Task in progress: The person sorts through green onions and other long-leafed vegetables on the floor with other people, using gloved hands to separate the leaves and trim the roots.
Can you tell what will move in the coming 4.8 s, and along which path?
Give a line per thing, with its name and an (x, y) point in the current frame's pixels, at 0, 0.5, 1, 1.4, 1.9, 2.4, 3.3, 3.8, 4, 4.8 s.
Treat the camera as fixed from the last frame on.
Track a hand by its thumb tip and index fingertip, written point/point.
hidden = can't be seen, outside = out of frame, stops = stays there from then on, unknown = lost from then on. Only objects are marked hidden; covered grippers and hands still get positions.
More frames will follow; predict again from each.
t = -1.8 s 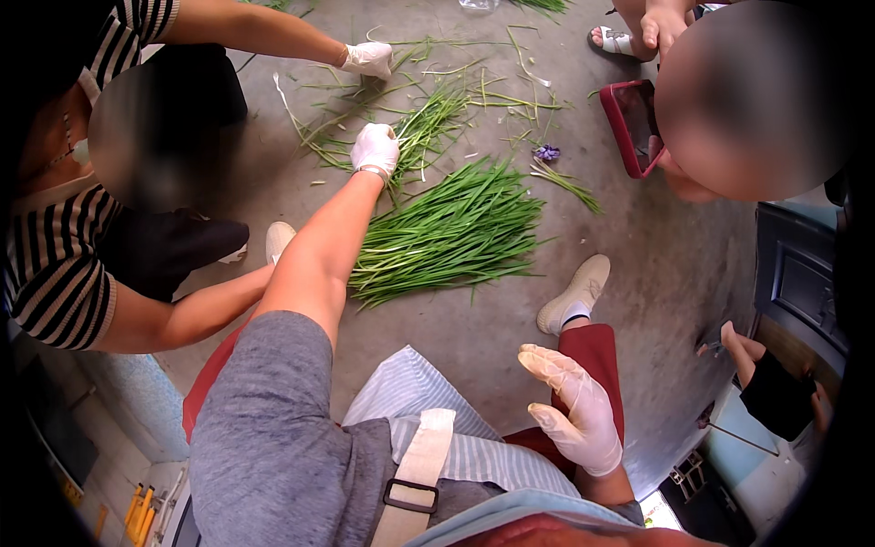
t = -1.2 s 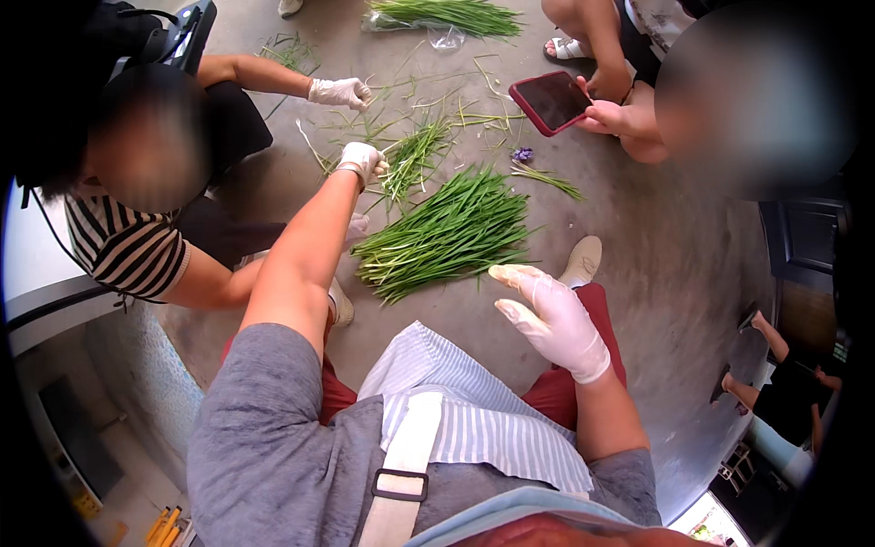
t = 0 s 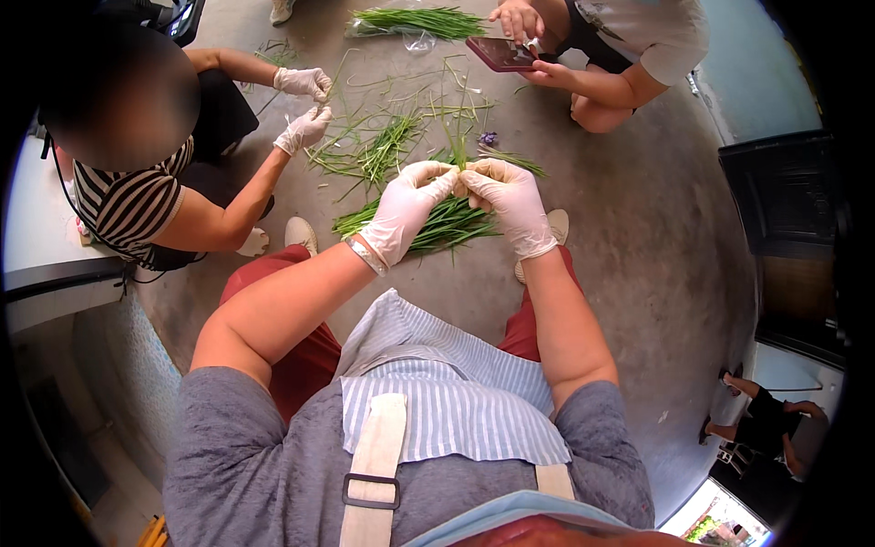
thin green onion stalk: (459, 167) (438, 172) (434, 177) (410, 157) (400, 150) (418, 177) (450, 244) (439, 257) (413, 237) (384, 233)
left hand: (455, 179)/(456, 173) (440, 163)/(442, 167) (416, 145)/(422, 155) (378, 130)/(390, 139) (353, 122)/(367, 130) (409, 146)/(423, 158) (459, 207)/(470, 226) (457, 219)/(460, 237) (434, 217)/(436, 230) (401, 226)/(400, 209)
right hand: (466, 174)/(460, 175) (450, 178)/(445, 181) (452, 183)/(452, 192) (469, 188)/(469, 199) (524, 194)/(518, 202) (595, 169)/(587, 164) (466, 190)/(457, 193) (563, 164)/(546, 165) (578, 167)/(563, 164) (546, 160)/(529, 155)

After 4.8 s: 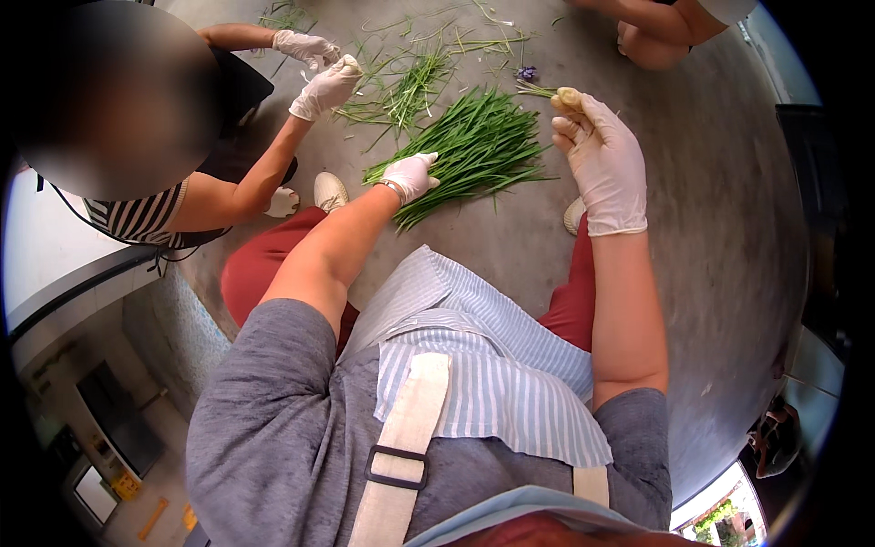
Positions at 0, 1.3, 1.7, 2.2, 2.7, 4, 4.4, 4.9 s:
leafy green onion stalks: hidden (369, 63) (462, 97) (461, 111) (438, 118) (416, 125) (440, 122) (435, 116)
left hand: (435, 176)/(433, 157) (365, 74)/(372, 80) (455, 138)/(464, 141) (448, 106)/(458, 108) (430, 105)/(447, 112) (387, 94)/(411, 103) (455, 134)/(460, 125) (453, 124)/(456, 120)
right hand: (591, 100)/(569, 94) (520, 93)/(503, 95) (491, 74)/(474, 74) (466, 122)/(458, 125) (454, 119)/(447, 129) (490, 115)/(474, 120) (487, 110)/(473, 119) (485, 105)/(477, 107)

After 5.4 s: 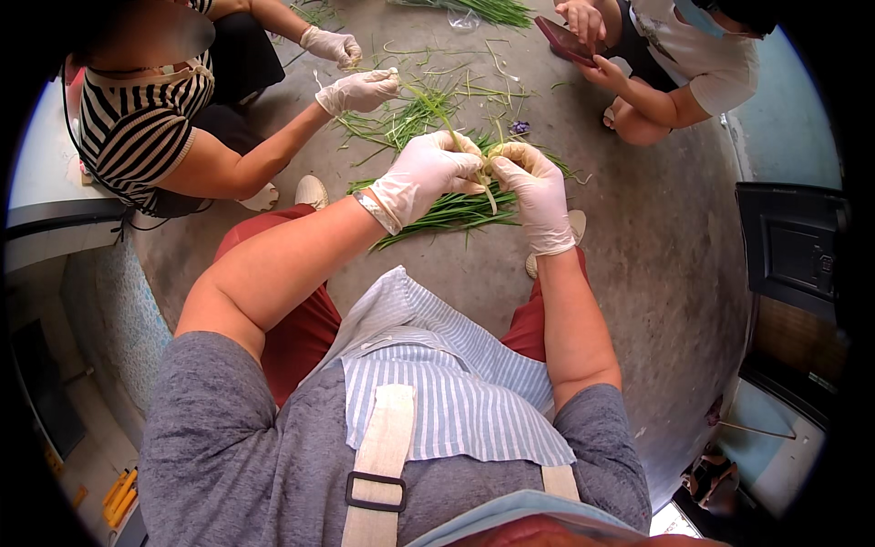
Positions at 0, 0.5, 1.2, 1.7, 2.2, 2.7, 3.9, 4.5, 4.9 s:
leafy green onion stalks: (465, 153) (460, 146) (459, 149) (441, 137) (422, 125) (432, 129) (483, 189) (487, 198) (484, 208)
left hand: (480, 158)/(478, 154) (475, 142)/(478, 145) (481, 166)/(485, 166) (462, 141)/(471, 151) (436, 119)/(446, 126) (456, 132)/(462, 138) (497, 215)/(489, 224) (495, 231)/(487, 237) (486, 237)/(473, 241)
right hand: (498, 159)/(495, 153) (499, 164)/(499, 160) (497, 179)/(494, 173) (505, 170)/(506, 165) (543, 167)/(540, 162) (590, 170)/(595, 163) (511, 166)/(489, 174) (531, 157)/(506, 169) (495, 173)/(490, 182)

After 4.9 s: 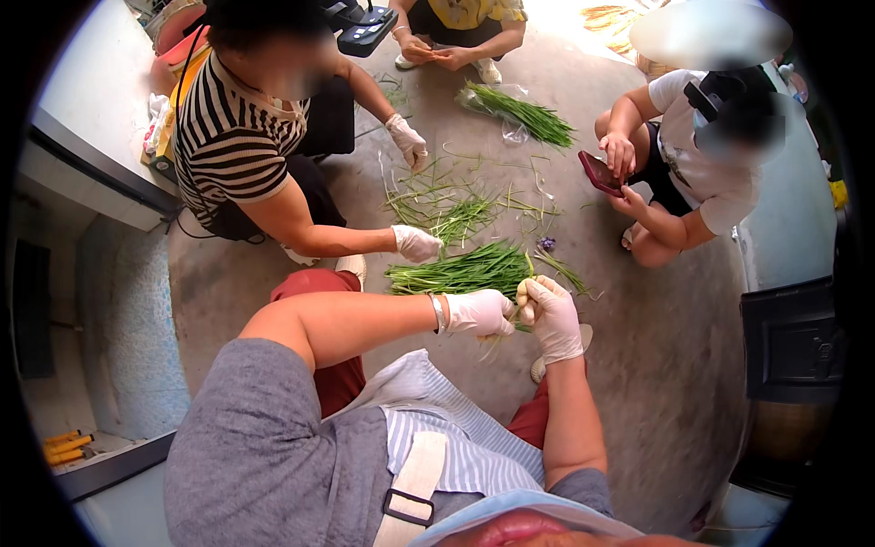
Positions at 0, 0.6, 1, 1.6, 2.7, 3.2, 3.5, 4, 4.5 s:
leafy green onion stalks: (515, 309) (513, 315) (511, 326) (460, 328) (416, 294) hidden hidden hidden hidden
left hand: (512, 334)/(501, 336) (512, 336)/(503, 338) (509, 343)/(500, 345) (474, 338)/(473, 333) (419, 291)/(420, 290) (458, 317)/(459, 304) (467, 325)/(468, 313) (466, 326)/(470, 308) (470, 328)/(475, 308)
right hand: (530, 282)/(525, 288) (547, 270)/(531, 270) (546, 275)/(527, 276) (616, 299)/(617, 294) (563, 289)/(563, 293) (491, 441)/(505, 425) (419, 541)/(435, 523) (375, 546)/(374, 529) outside

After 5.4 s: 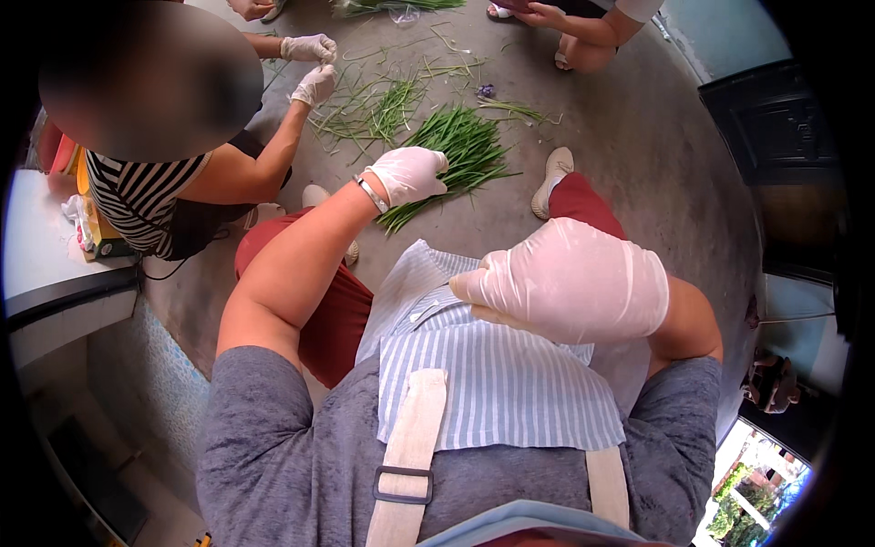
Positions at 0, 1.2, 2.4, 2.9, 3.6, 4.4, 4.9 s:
slender pale green onion stalk: hidden hidden (437, 79) (476, 118) (452, 122) stops
left hand: (440, 190)/(440, 169) (410, 133)/(404, 139) (435, 102)/(432, 106) (462, 117)/(465, 119) (439, 110)/(441, 113) (440, 109)/(446, 112) (436, 103)/(446, 106)
right hand: (503, 311)/(472, 287) (511, 197)/(499, 172) (484, 95)/(470, 96) (478, 103)/(471, 106) (457, 117)/(451, 124) (459, 115)/(454, 119) (463, 115)/(458, 121)

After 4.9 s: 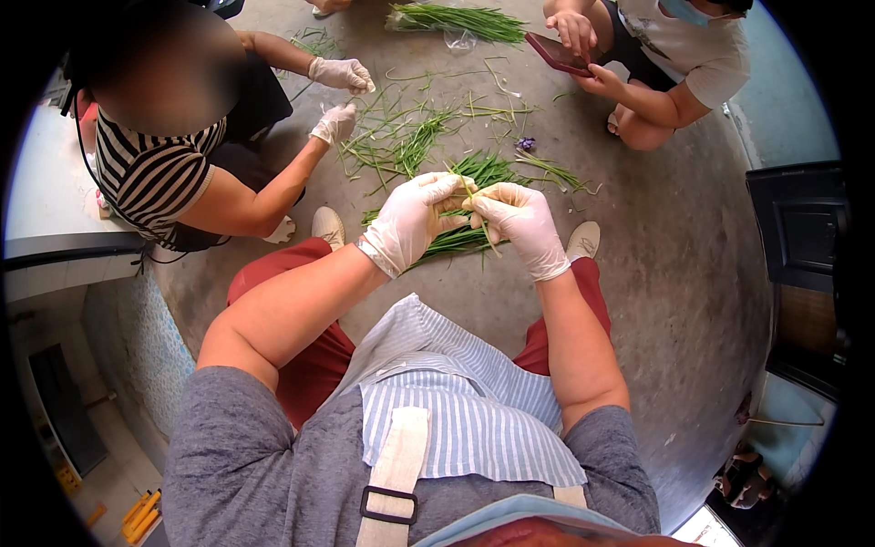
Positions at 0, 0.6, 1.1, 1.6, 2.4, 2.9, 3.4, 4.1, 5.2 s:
slender pale green onion stalk: (472, 202) (469, 201) (468, 206) (461, 193) (432, 172) (432, 165) (452, 185) (460, 221) (427, 180)
left hand: (452, 178)/(464, 182) (458, 188)/(464, 182) (470, 202)/(468, 200) (442, 179)/(447, 182) (393, 150)/(404, 150) (403, 145)/(412, 146) (442, 161)/(447, 166) (461, 200)/(467, 210) (424, 163)/(437, 176)
right hand: (478, 200)/(473, 204) (472, 200)/(469, 204) (479, 190)/(473, 184) (483, 195)/(476, 195) (543, 213)/(530, 208) (518, 195)/(511, 176) (473, 225)/(470, 221) (470, 232)/(469, 233) (497, 204)/(487, 213)

